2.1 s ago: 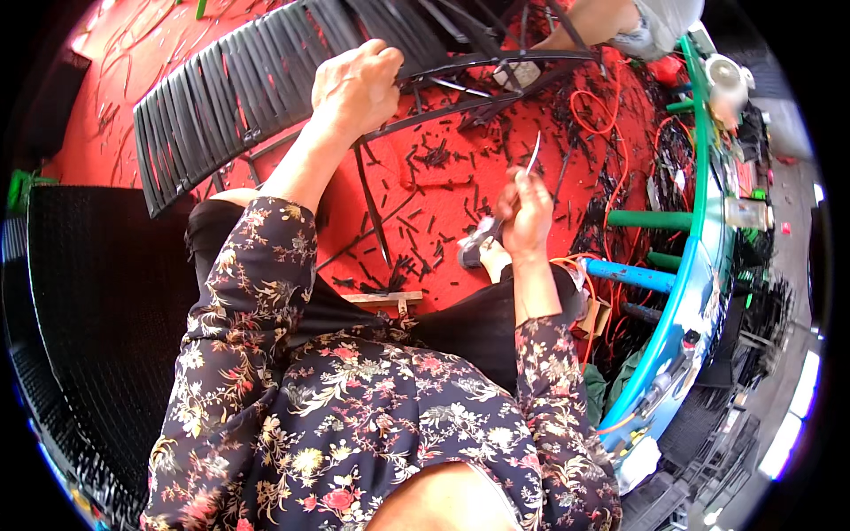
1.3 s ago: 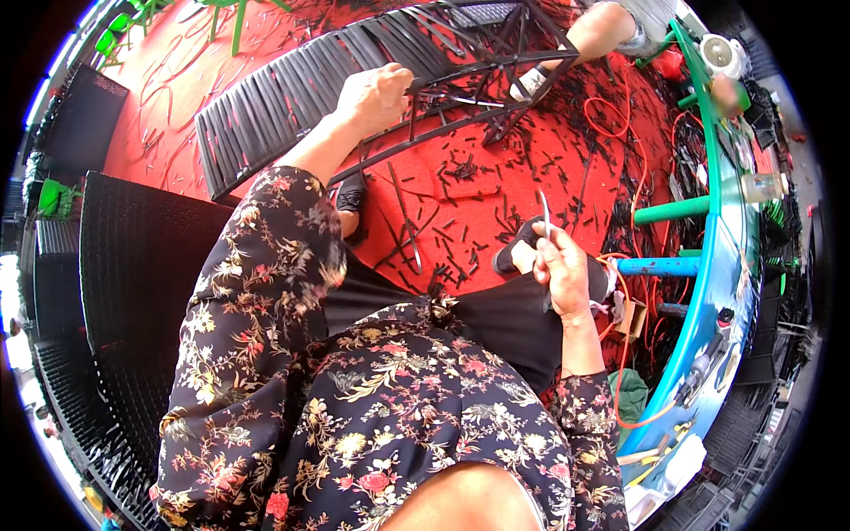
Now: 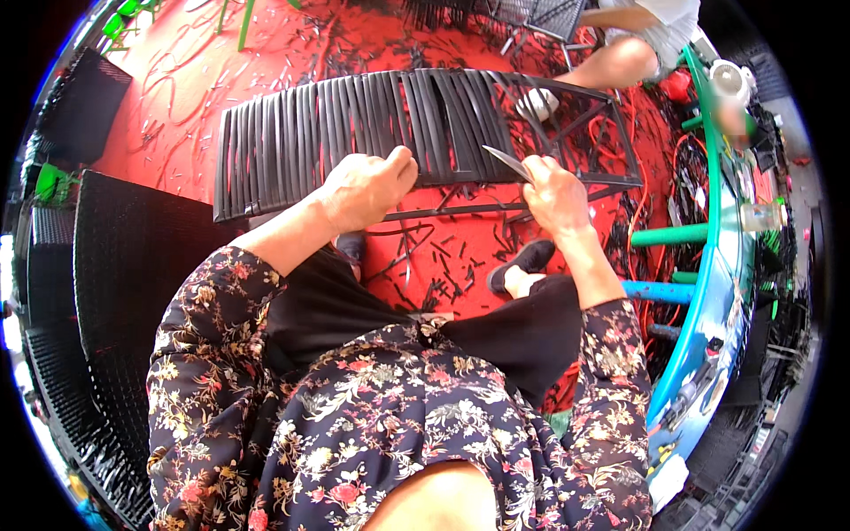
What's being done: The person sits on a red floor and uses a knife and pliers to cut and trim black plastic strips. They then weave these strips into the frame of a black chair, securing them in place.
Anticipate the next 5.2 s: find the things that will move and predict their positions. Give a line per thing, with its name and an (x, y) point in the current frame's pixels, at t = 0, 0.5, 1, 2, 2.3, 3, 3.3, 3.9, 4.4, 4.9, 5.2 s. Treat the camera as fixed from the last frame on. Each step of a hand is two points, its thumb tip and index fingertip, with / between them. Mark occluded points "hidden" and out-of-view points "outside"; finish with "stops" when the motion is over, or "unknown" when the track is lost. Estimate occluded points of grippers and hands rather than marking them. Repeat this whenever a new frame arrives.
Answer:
black metal chair frame with woven strips: (418, 133) (424, 148) (403, 154) (419, 162) (421, 166) (430, 174) (421, 178) (440, 170) (438, 173) (443, 168) (433, 174)
knife with ribbon on its handle: (521, 169) (556, 196) (503, 216) (479, 226) (479, 233) (487, 242) (484, 235) (494, 227) (494, 233) (511, 213) (501, 223)
left hand: (393, 187)/(403, 173) (403, 198)/(417, 183) (378, 228)/(377, 220) (393, 199)/(407, 168) (397, 202)/(409, 167) (405, 208)/(418, 175) (408, 208)/(400, 194) (419, 203)/(416, 185) (426, 203)/(419, 194) (430, 198)/(423, 189) (430, 191)/(423, 194)
right hand: (529, 179)/(531, 169) (547, 208)/(536, 186) (498, 230)/(493, 204) (484, 232)/(470, 204) (484, 242)/(476, 214) (491, 247)/(482, 221) (488, 255)/(478, 224) (494, 231)/(483, 204) (489, 239)/(487, 212) (505, 217)/(497, 195) (495, 224)/(494, 199)

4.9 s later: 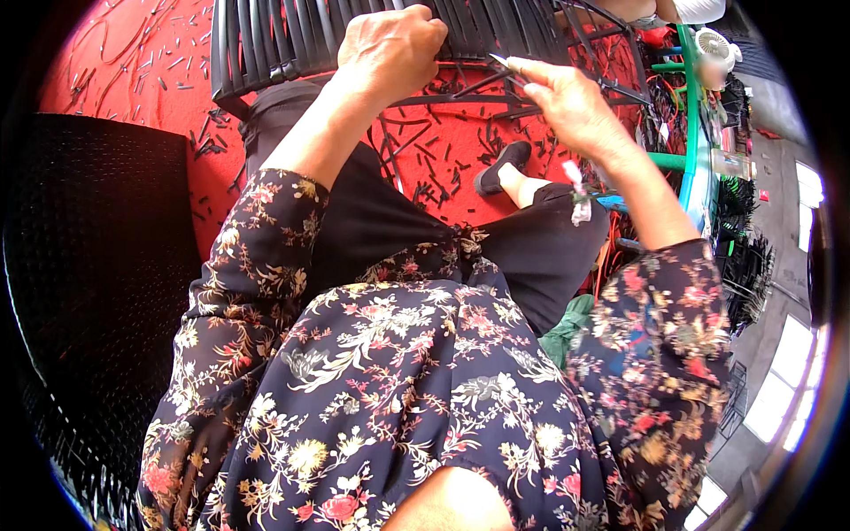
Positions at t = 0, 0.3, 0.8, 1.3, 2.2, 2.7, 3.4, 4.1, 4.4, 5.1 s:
black metal chair frame with woven strips: (445, 24) (439, 25) (440, 19) (440, 17) (444, 3) (436, 4) (425, 13) (412, 12) (412, 12) (425, 16)
knife with ribbon on its handle: (529, 82) (519, 90) (522, 73) (503, 61) (539, 112) (512, 108) (510, 65) (521, 129) (498, 128) (527, 79)
left hand: (428, 54)/(422, 43) (441, 40)/(428, 43) (428, 48)/(422, 37) (435, 27)/(423, 28) (432, 58)/(439, 44) (434, 97)/(440, 84) (418, 57)/(404, 28) (505, 89)/(506, 107) (483, 62)/(492, 89) (462, 61)/(465, 26)
right hand: (523, 84)/(510, 61) (513, 90)/(512, 63) (518, 72)/(508, 50) (494, 63)/(497, 41) (543, 82)/(527, 84) (507, 102)/(492, 85) (508, 69)/(490, 43) (510, 104)/(493, 88) (498, 157)/(501, 107) (546, 115)/(529, 76)

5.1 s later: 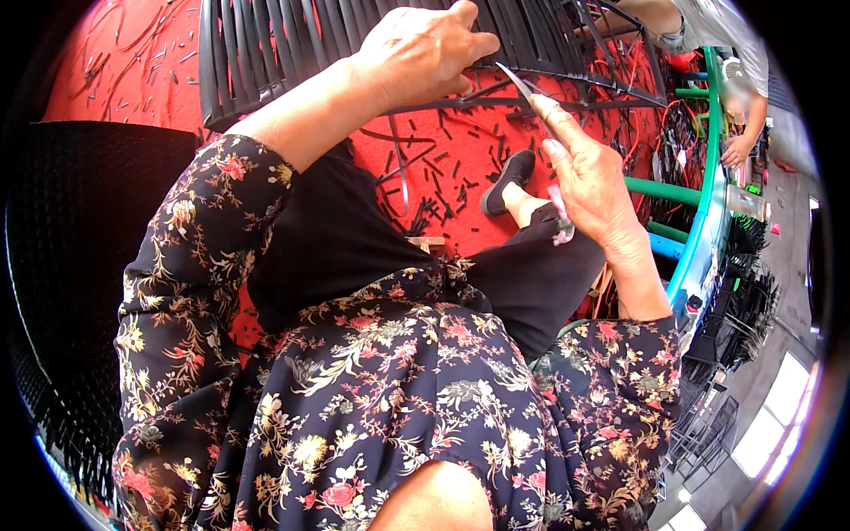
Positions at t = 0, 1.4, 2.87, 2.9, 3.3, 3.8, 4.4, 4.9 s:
black metal chair frame with woven strips: (438, 33) (433, 40) (436, 47) (436, 48) (429, 63) (429, 49) (428, 61) (434, 48)
knife with ribbon on its handle: (537, 106) (534, 85) (524, 97) (526, 95) (512, 114) (526, 103) (538, 112) (524, 99)
left hand: (471, 83)/(478, 47) (453, 61)/(475, 43) (456, 61)/(475, 44) (456, 61)/(474, 44) (470, 70)/(485, 55) (460, 55)/(478, 38) (484, 66)/(480, 56) (471, 56)/(476, 42)
right hand: (552, 146)/(539, 104) (545, 98)/(522, 66) (525, 113)/(516, 79) (529, 112)/(518, 79) (508, 134)/(514, 98) (529, 124)/(524, 87) (547, 136)/(535, 99) (528, 118)/(520, 83)

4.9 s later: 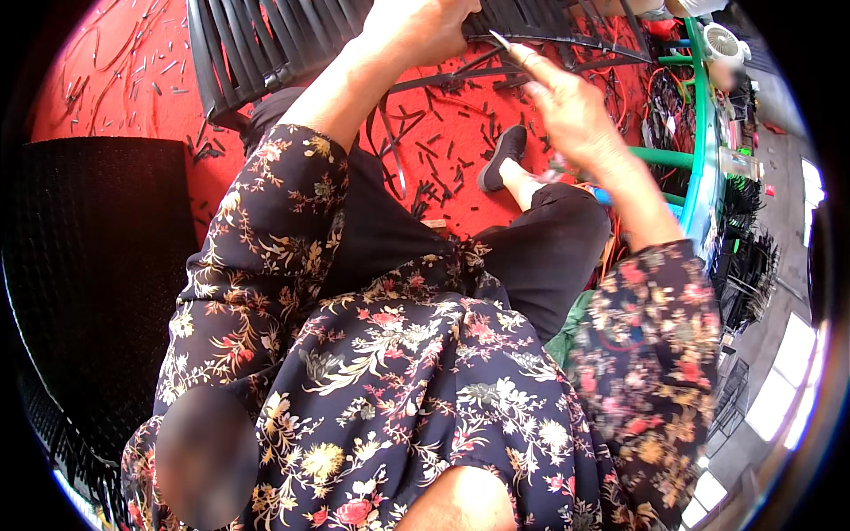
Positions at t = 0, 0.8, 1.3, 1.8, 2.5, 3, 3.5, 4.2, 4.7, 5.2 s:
black metal chair frame with woven strips: (425, 20) (412, 15) (407, 10) (402, 10) (409, 8) (411, 9) (414, 9) (391, 26) (410, 6) outside
knife with ribbon on its handle: (523, 64) (514, 52) (491, 66) (472, 64) (506, 63) (505, 72) (505, 68) (517, 70) (483, 78) (491, 56)
left hand: (464, 24)/(468, 11) (451, 13)/outside (431, 27)/outside (430, 32)/(438, 2) (429, 25)/outside (440, 19)/outside (439, 21)/outside (434, 35)/(444, 12) (427, 34)/outside (412, 23)/outside
right hand: (530, 83)/(518, 48) (521, 72)/(506, 37) (481, 77)/(492, 69) (483, 43)/(458, 47) (498, 73)/(505, 70) (494, 79)/(494, 79) (494, 78)/(493, 81) (511, 85)/(512, 81) (474, 79)/(460, 70) (486, 71)/(484, 69)

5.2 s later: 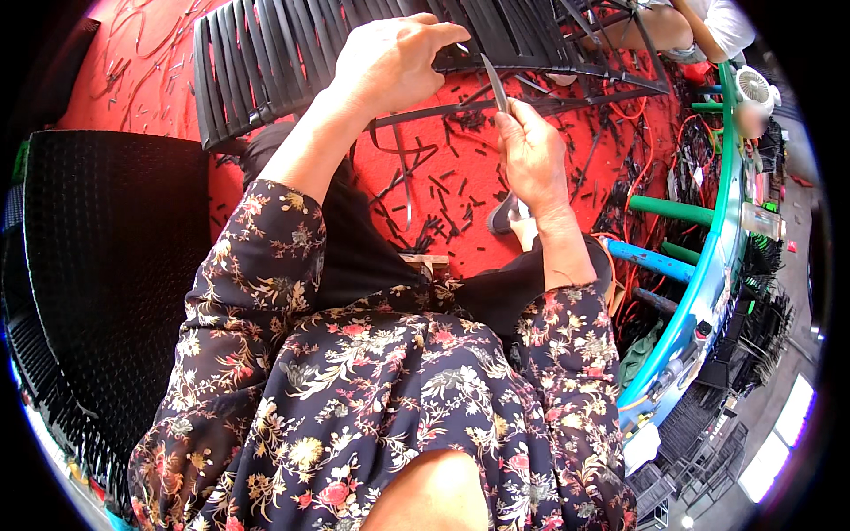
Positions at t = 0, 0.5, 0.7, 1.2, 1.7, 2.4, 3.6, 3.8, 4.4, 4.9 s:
black metal chair frame with woven strips: (432, 40) (433, 46) (432, 47) (430, 47) (425, 40) (413, 49) (417, 44) (426, 37) (431, 32) (420, 38)
knife with ribbon on its handle: (502, 104) (514, 112) (514, 109) (498, 96) (482, 95) (449, 84) (561, 174) (552, 179) (571, 115) (559, 75)
left hand: (431, 66)/(460, 34) (449, 78)/(476, 47) (456, 87)/(474, 51) (450, 71)/(483, 41) (462, 62)/(468, 37) (428, 43)/(440, 26) (425, 58)/(437, 49) (413, 55)/(431, 39) (405, 92)/(411, 54) (391, 102)/(401, 65)
right hand: (495, 118)/(495, 114) (510, 126)/(512, 113) (510, 118)/(512, 110) (490, 102)/(493, 101) (478, 103)/(466, 94) (444, 95)/(458, 87) (583, 152)/(568, 149) (557, 169)/(552, 167) (561, 128)/(561, 116) (539, 65)/(540, 69)

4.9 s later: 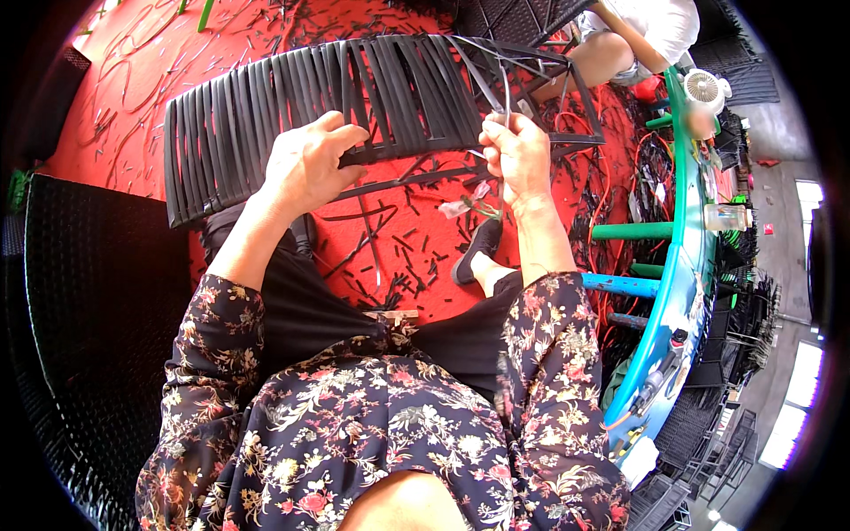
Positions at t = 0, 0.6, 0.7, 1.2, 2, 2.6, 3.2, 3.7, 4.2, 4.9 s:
black metal chair frame with woven strips: (379, 106) (415, 97) (413, 85) (416, 47) (352, 69) (352, 69) (347, 78) (357, 68) stops
knife with ribbon on its handle: (506, 126) (600, 259) (637, 308) hidden hidden hidden hidden hidden hidden hidden
long black plastic strip: hidden hidden hidden hidden (441, 215) (274, 142) (316, 145) (323, 145) (313, 150) (320, 157)
left hand: (355, 170)/(361, 135) (349, 134)/(368, 106) (384, 134)/(403, 116) (437, 154)/(452, 148) (502, 183)/(504, 198) (309, 73)/(309, 104) (395, 32)/(401, 36) (435, 75)/(446, 63) (446, 56)/(440, 50) (444, 59)/(460, 45)
right hand: (486, 120)/(488, 123) (598, 248)/(589, 246) (634, 305)/(629, 300) (637, 386)/(650, 388) (428, 230)/(416, 231) (467, 188)/(469, 171) (499, 51)/(497, 47) (465, 86)/(469, 84) (452, 116)/(492, 70) (493, 80)/(499, 63)

